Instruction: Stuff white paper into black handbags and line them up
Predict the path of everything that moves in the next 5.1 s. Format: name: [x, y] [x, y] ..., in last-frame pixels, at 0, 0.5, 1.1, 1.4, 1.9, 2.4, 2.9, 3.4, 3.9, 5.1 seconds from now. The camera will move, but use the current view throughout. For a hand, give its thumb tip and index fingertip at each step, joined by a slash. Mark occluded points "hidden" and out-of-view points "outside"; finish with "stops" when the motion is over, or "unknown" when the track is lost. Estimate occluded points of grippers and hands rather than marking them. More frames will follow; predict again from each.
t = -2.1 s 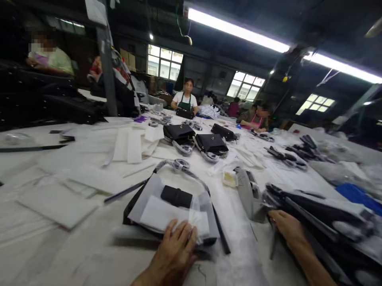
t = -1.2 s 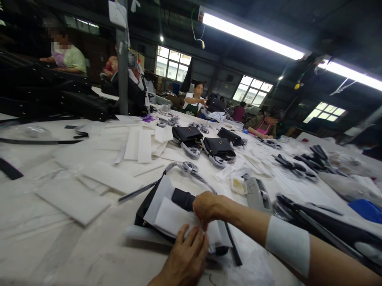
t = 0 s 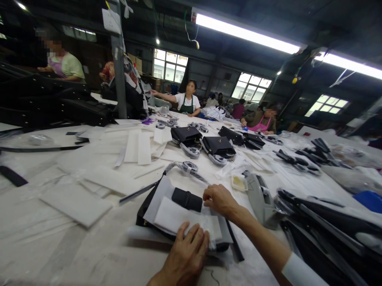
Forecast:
black handbag wrapped in white paper: [182, 212] [182, 210] [184, 214] [185, 214] [188, 216] [189, 214] [189, 213] [189, 214] [190, 214] [182, 207]
left hand: [206, 249]/[210, 234] [189, 239]/[196, 227] [165, 227]/[173, 219] [151, 225]/[161, 218] [161, 254]/[172, 237] [159, 239]/[172, 226] [159, 235]/[170, 228] [159, 242]/[170, 230] [161, 234]/[171, 223] [143, 229]/[158, 215]
right hand: [204, 207]/[202, 206] [193, 220]/[188, 210] [176, 236]/[170, 214] [177, 235]/[170, 215] [187, 240]/[176, 225] [163, 260]/[175, 223] [179, 238]/[172, 224] [179, 239]/[171, 226] [171, 239]/[173, 221] [248, 185]/[244, 181]

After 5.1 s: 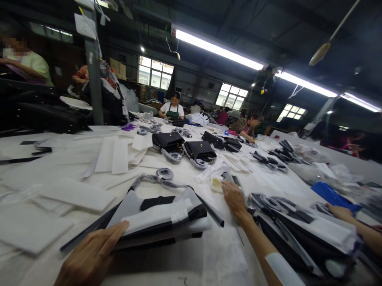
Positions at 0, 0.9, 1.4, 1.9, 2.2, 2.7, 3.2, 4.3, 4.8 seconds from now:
black handbag wrapped in white paper: [158, 216] [155, 210] [160, 209] [168, 224] [170, 222] [172, 219] [171, 221] [182, 218] [182, 218]
left hand: [109, 247]/[127, 227] [110, 238]/[117, 219] [119, 235]/[130, 216] [139, 261]/[154, 240] [150, 253]/[162, 236] [163, 247]/[172, 231] [161, 245]/[169, 232] [157, 246]/[167, 232] [156, 244]/[166, 233]
right hand: [224, 187]/[222, 183] [193, 215]/[192, 206] [151, 232]/[146, 222] [161, 267]/[151, 266] [167, 196]/[168, 196] [163, 188]/[166, 189] [156, 190]/[159, 187] outside/[165, 275] outside

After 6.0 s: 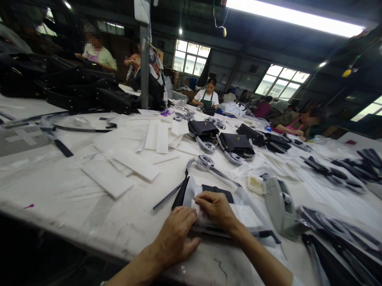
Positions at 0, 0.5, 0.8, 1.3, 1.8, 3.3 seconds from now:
left hand: [195, 233]/[199, 224] [193, 216]/[196, 222] [197, 225]/[202, 221] [197, 227]/[204, 217] [194, 223]/[203, 216] [196, 226]/[203, 217]
right hand: [196, 200]/[194, 205] [195, 201]/[194, 205] [196, 201]/[196, 199] [275, 190]/[272, 190] unknown

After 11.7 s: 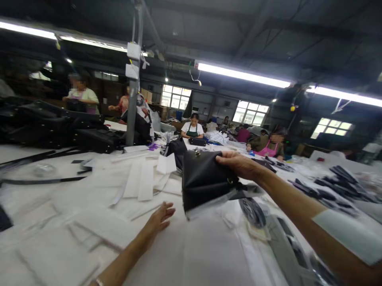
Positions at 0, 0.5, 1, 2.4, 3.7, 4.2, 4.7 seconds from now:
black handbag with gold clasp: [208, 178] outside outside outside outside [190, 279] outside
left hand: [166, 202]/[175, 204] [156, 221]/[154, 204] [158, 252]/[147, 258] outside [183, 214]/[180, 207] [183, 221]/[182, 217] [182, 251]/[189, 230]
right hand: [214, 160]/[213, 163] outside outside outside [204, 208]/[203, 208] [198, 208]/[197, 205] [192, 226]/[190, 217]

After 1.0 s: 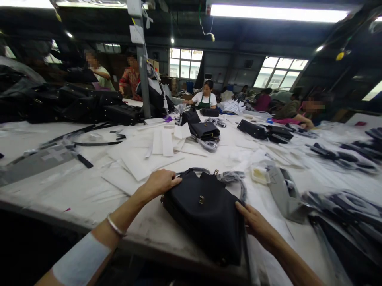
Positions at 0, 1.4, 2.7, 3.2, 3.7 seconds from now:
black handbag with gold clasp: [204, 214] [201, 207] [200, 203] [203, 198] [203, 201]
left hand: [181, 179]/[174, 182] [182, 227]/[194, 198] [197, 164]/[195, 160] [197, 167]/[196, 166] [197, 181]/[202, 171]
right hand: [234, 201]/[229, 205] [202, 204]/[198, 204] [213, 159]/[213, 160] [209, 161]/[208, 160] [204, 170]/[202, 165]

